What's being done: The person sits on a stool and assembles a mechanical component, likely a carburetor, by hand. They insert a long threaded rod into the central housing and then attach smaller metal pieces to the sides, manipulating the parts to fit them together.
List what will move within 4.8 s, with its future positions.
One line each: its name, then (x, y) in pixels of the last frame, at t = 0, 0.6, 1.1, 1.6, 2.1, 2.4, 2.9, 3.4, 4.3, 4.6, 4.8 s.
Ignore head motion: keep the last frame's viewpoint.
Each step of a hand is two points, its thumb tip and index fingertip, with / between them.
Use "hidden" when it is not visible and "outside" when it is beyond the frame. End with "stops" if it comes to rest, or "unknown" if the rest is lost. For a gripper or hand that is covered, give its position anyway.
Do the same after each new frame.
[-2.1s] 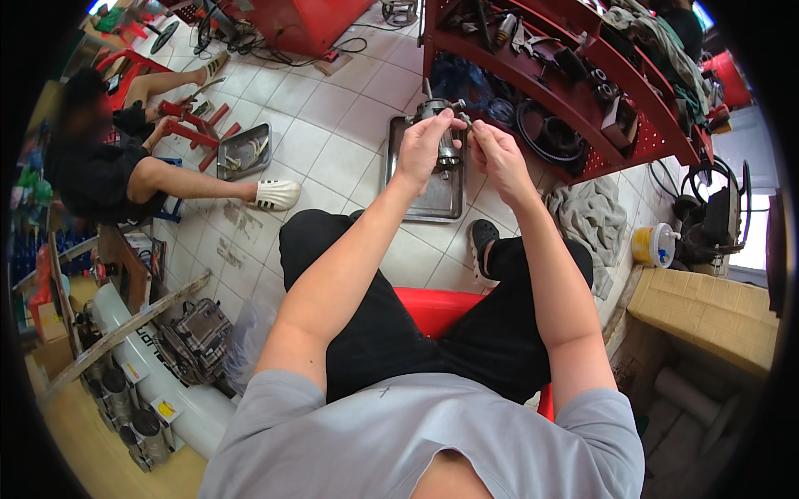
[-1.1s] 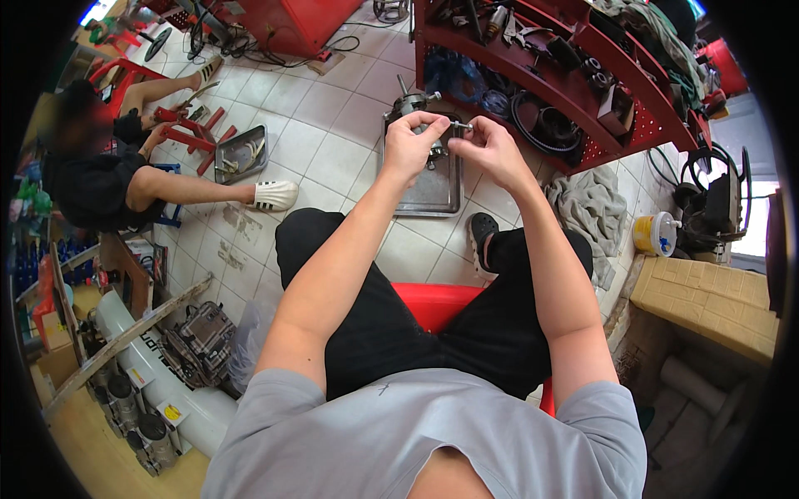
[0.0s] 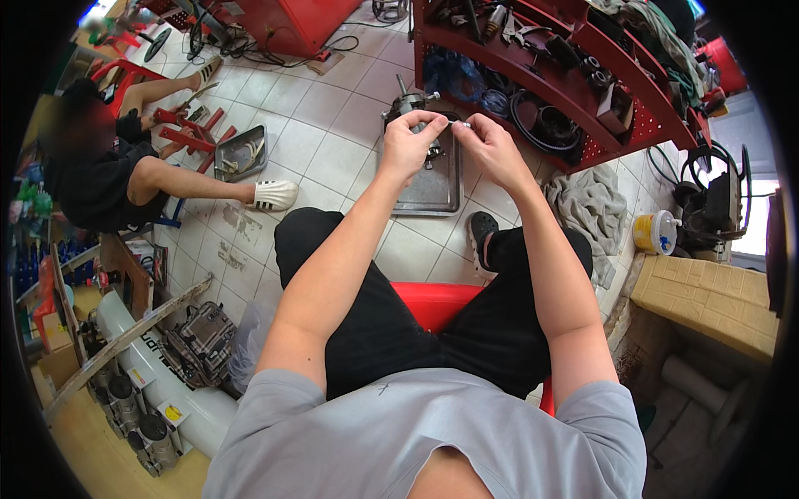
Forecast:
metal rotor assembly with ring collar and shaft: (421, 122) (422, 123) (424, 131) (445, 134) (447, 156) (458, 149) (437, 172) (438, 151) (438, 150) (442, 144) (447, 138)
silver hex bolt: (454, 124) (457, 128) (453, 128) (448, 122) (438, 146) (446, 133) (422, 179) (426, 159) (427, 159) (431, 152) (432, 147)
left hand: (445, 119)/(442, 121) (446, 121)/(443, 124) (442, 120)/(442, 122) (450, 144)/(437, 125) (438, 160)/(429, 146) (386, 162)/(381, 165) (391, 169)/(389, 167) (391, 162)/(390, 161) (391, 162)/(388, 163) (402, 160)/(396, 157) (414, 121)/(407, 123)
right hand: (452, 137)/(465, 136) (457, 136)/(465, 128) (458, 133)/(466, 123) (455, 123)/(449, 125) (443, 142)/(438, 147) (452, 139)/(450, 148) (429, 178)/(432, 186) (432, 159)/(433, 166) (432, 158)/(435, 165) (436, 152)/(438, 160) (440, 147)/(441, 152)

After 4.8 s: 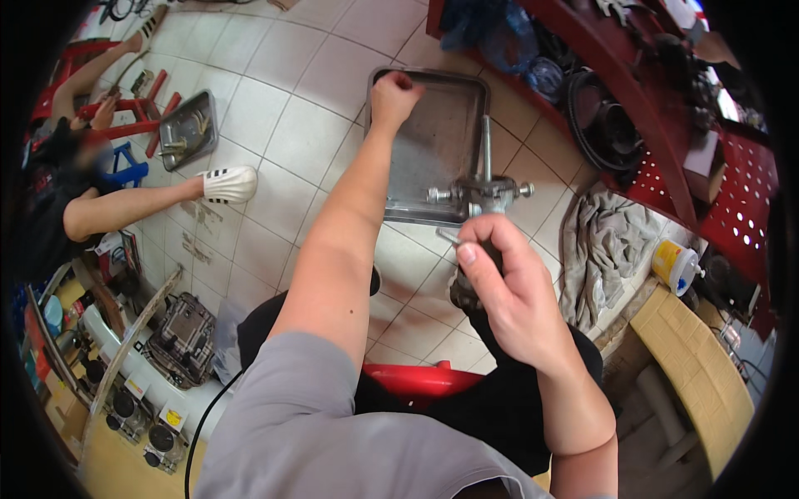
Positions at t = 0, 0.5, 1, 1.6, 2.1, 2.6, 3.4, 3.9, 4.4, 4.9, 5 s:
metal rotor assembly with ring collar and shaft: (481, 218) (552, 284) (531, 334) (498, 287) (483, 313) (468, 290) (491, 291) (498, 299) (491, 306) (490, 304) (490, 299)
silver hex bolt: (448, 237) (531, 260) (508, 353) (466, 297) (421, 334) (436, 310) (443, 337) (443, 358) (435, 339) (434, 328) (434, 327)
left hand: (420, 85)/(408, 85) (465, 163)/(441, 118) (507, 307)/(520, 286) (471, 251)/(494, 254) (430, 294)/(447, 277) (458, 251)/(468, 250) (453, 256)/(482, 239) (453, 269)/(473, 238) (417, 268)/(478, 266) (413, 257)/(492, 267) (408, 253)/(491, 256)
right hand: (463, 248)/(463, 246) (535, 293)/(520, 260) (510, 373)/(485, 342) (481, 312)/(473, 287) (440, 348)/(437, 323) (445, 325)/(441, 293) (471, 355)/(458, 324) (470, 375)/(455, 342) (461, 359)/(457, 327) (459, 347)/(456, 317) (459, 346)/(456, 316)

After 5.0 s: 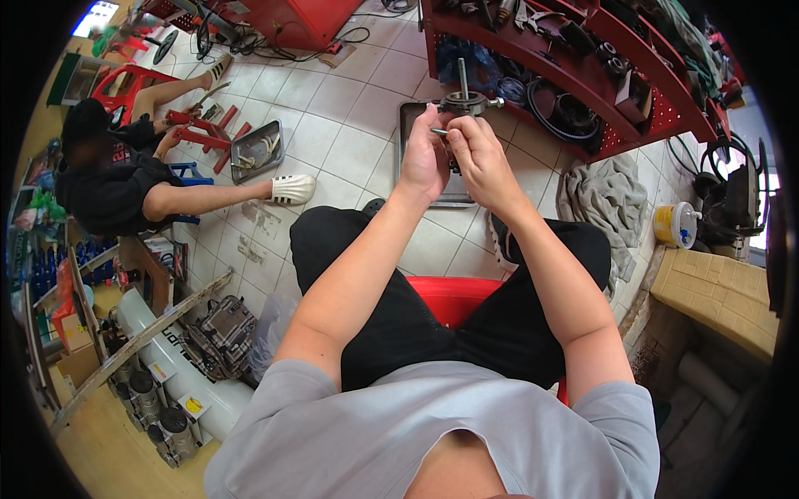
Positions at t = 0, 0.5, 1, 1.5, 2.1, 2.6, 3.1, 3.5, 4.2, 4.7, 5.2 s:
silver hex bolt: (439, 131) (439, 129) (438, 131) (438, 130) (439, 131) (447, 128) (479, 112) (477, 116) (472, 117) (481, 120) (479, 116)
left hand: (424, 105)/(458, 111) (422, 102)/(462, 110) (417, 103)/(459, 113) (416, 105)/(459, 111) (425, 110)/(455, 116) (445, 120)/(449, 114) (468, 129)/(469, 116) (471, 134)/(469, 119) stops
right hand: (451, 133)/(449, 132) (450, 133)/(449, 131) (450, 134)/(448, 131) (450, 133)/(448, 128) (451, 131)/(448, 129) (459, 128)/(452, 130) (485, 116)/(487, 107) (483, 122)/(481, 107) (478, 121)/(494, 129) (485, 107)/(498, 124) (482, 120)/(486, 113)

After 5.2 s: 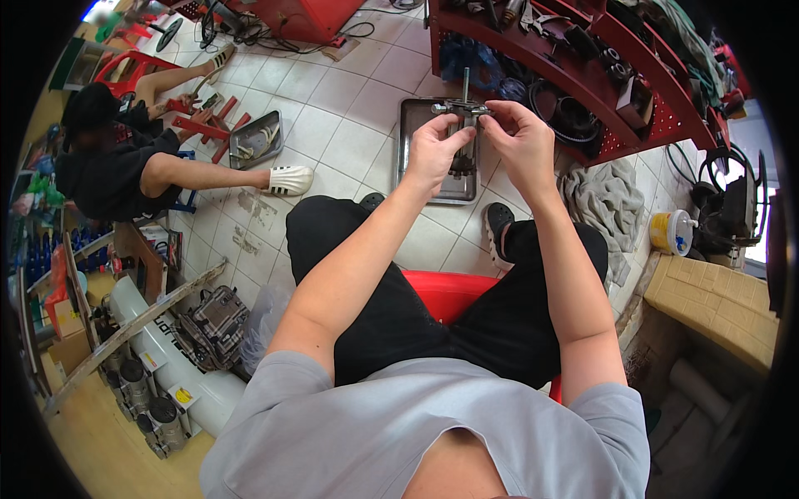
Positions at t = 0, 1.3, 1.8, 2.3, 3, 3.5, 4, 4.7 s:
metal rotor assembly with ring collar and shaft: (463, 128) (463, 127) (462, 127) (464, 127) (464, 125) (466, 123) (466, 120) (459, 102)
left hand: (473, 130)/(471, 119) (471, 129)/(471, 117) (472, 128)/(472, 117) (473, 130)/(472, 120) (473, 130)/(472, 118) (472, 132)/(472, 119) (474, 131)/(470, 120) (465, 120)/(462, 106)
right hand: (483, 116)/(487, 110) (483, 119)/(495, 120) (482, 122)/(492, 111) (488, 121)/(501, 117) (486, 119)/(502, 123) (487, 123)/(502, 119) (489, 113)/(502, 131) (486, 119)/(502, 118)

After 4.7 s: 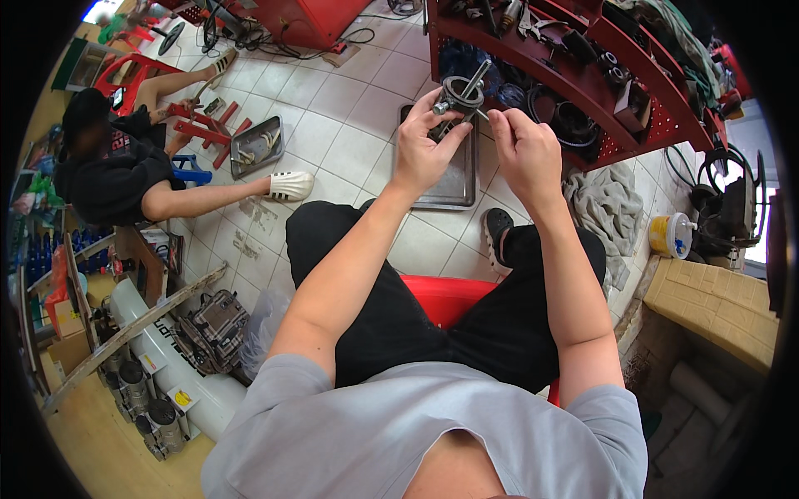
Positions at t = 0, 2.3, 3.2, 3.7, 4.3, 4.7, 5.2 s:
left hand: (463, 126)/(460, 111) (460, 131)/(445, 108) (455, 125)/(441, 98) (450, 121)/(440, 91) (454, 124)/(445, 101) stops
right hand: (484, 125)/(499, 123) (476, 138)/(491, 133) (477, 141)/(493, 134) (473, 138)/(488, 130) (473, 138)/(490, 135) (473, 133)/(489, 133) (475, 133)/(477, 145)

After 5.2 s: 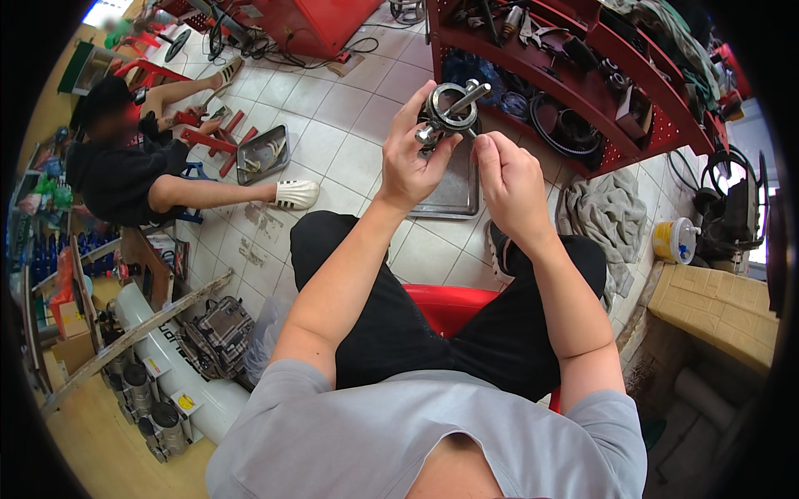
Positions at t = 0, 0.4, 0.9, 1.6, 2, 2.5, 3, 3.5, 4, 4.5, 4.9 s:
metal rotor assembly with ring collar and shaft: (449, 111) (450, 109) (451, 111) (450, 112) (450, 111) (450, 111) (451, 112) (451, 112) (453, 114) (456, 115) (432, 127)
left hand: (456, 138)/(447, 117) (458, 138)/(449, 117) (459, 141)/(451, 120) (457, 140)/(451, 120) (457, 139)/(451, 119) (459, 139)/(451, 120) (457, 141)/(450, 121) (457, 141)/(452, 120) (458, 143)/(454, 122) (462, 143)/(453, 120) (461, 143)/(402, 91)
right hand: (473, 144)/(476, 155) (473, 146)/(489, 145) (472, 149)/(487, 145) (470, 147)/(487, 140) (471, 147)/(489, 142) (466, 147)/(487, 144) (470, 145)/(487, 139) (473, 145)/(487, 148) (471, 146)/(488, 148) (477, 139)/(487, 141) (462, 154)/(474, 148)

